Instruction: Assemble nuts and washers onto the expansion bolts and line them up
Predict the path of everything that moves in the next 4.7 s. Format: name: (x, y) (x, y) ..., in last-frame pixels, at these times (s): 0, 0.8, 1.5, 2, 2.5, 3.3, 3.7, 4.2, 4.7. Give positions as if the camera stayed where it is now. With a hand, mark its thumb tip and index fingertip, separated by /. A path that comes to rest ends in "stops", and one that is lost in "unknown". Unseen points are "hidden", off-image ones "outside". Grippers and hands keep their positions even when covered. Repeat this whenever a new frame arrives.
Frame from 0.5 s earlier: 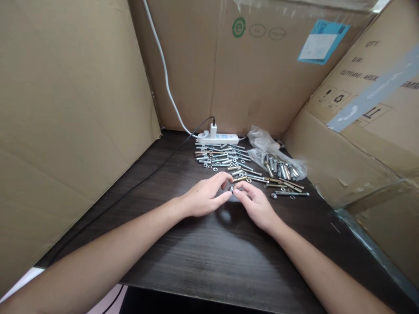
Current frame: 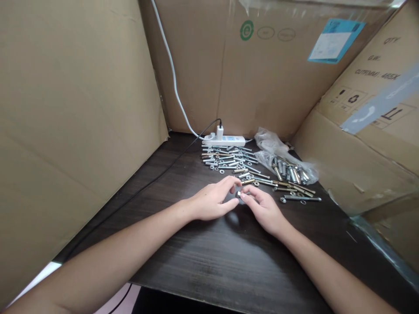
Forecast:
left hand: (238, 200)/(240, 192) (238, 196)/(235, 200) (238, 196)/(234, 200) (238, 198)/(238, 194) (238, 197)/(239, 192) (240, 198)/(238, 197) stops

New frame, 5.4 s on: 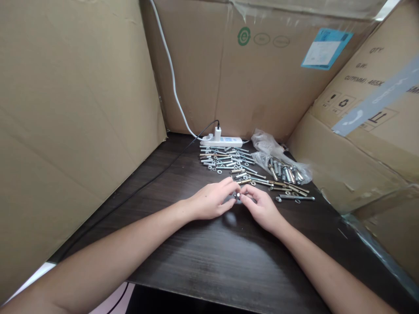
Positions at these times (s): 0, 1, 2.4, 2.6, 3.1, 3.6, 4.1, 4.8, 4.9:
silver expansion bolt: (240, 197) (240, 196) (240, 197) (240, 197) (242, 200) (236, 190) (237, 189) (302, 176) (299, 175)
silver hex nut: (236, 196) (237, 195) (236, 194) (236, 195) (240, 199) (233, 188) (232, 187) hidden hidden
left hand: (235, 202)/(239, 197) (239, 199)/(236, 198) (238, 201)/(238, 198) (238, 203)/(238, 197) (237, 204)/(242, 199) (230, 193)/(236, 190) (229, 191)/(234, 187) stops
right hand: (240, 197)/(241, 201) (241, 195)/(242, 201) (241, 196)/(241, 201) (241, 196)/(241, 201) (242, 196)/(242, 206) (240, 194)/(237, 196) (239, 194)/(234, 196) (300, 173)/(302, 178) (297, 172)/(300, 176)

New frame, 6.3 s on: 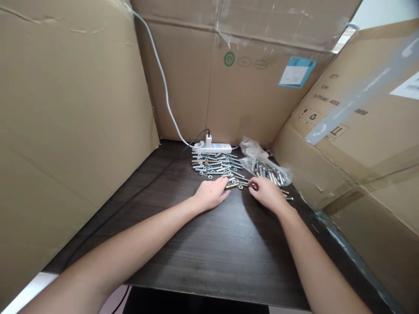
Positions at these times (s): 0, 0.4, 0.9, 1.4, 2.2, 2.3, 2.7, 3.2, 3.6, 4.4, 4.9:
brass-coloured expansion bolt: (231, 187) (229, 191) (227, 191) (229, 191) (222, 195) (222, 193) (226, 186) (229, 190) (233, 197) (233, 192) (223, 183)
brass-coloured hex nut: (240, 188) (240, 188) (240, 188) (240, 188) (240, 188) (240, 188) (240, 188) (240, 188) (240, 188) (240, 188) (232, 198)
small metal washer: hidden hidden hidden (249, 187) (242, 187) (244, 187) (241, 187) (236, 189) (238, 195) hidden hidden
left hand: (229, 191)/(227, 186) (223, 193)/(222, 192) (223, 193)/(221, 191) (225, 193)/(224, 191) (222, 196)/(222, 195) (222, 195)/(223, 194) (230, 189)/(230, 186) (231, 194)/(231, 192) (233, 202)/(239, 196) (230, 187)/(238, 185) (228, 183)/(229, 187)
right hand: (252, 188)/(248, 187) (256, 187)/(253, 187) (255, 189)/(251, 188) (251, 190)/(249, 190) (244, 191)/(243, 189) (244, 190)/(244, 188) (242, 191)/(241, 190) (237, 189)/(237, 190) (237, 186)/(231, 193) (237, 191)/(232, 187) (233, 202)/(231, 199)

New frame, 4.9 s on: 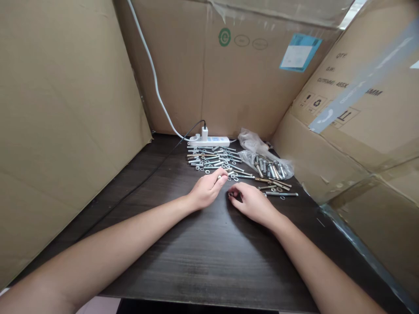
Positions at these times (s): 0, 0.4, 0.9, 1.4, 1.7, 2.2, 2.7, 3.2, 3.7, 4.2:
brass-coloured expansion bolt: (221, 177) (225, 182) (224, 189) (227, 192) stops
left hand: (226, 177)/(227, 181) (229, 184)/(227, 189) (229, 192)/(233, 190) (232, 196)/(229, 197) (231, 193)/(229, 196) stops
right hand: (232, 198)/(229, 195) (236, 193)/(234, 188) (232, 193)/(228, 187) (232, 189)/(234, 196) (235, 185)/(239, 199) (232, 192)/(234, 196) (232, 190)/(234, 197) (234, 187)/(237, 199) (234, 190)/(237, 199) (232, 188)/(235, 203)

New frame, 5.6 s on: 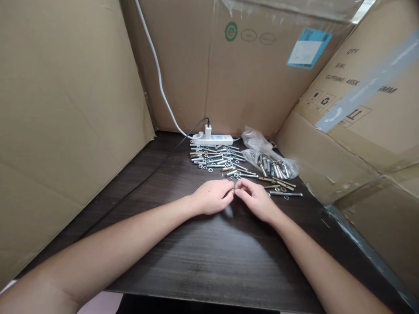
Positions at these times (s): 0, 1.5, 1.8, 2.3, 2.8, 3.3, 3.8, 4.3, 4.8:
right hand: (236, 191)/(237, 195) (233, 191)/(238, 201) (234, 188)/(240, 203) (235, 190)/(237, 196) (235, 188)/(240, 202) (239, 185)/(245, 197) stops

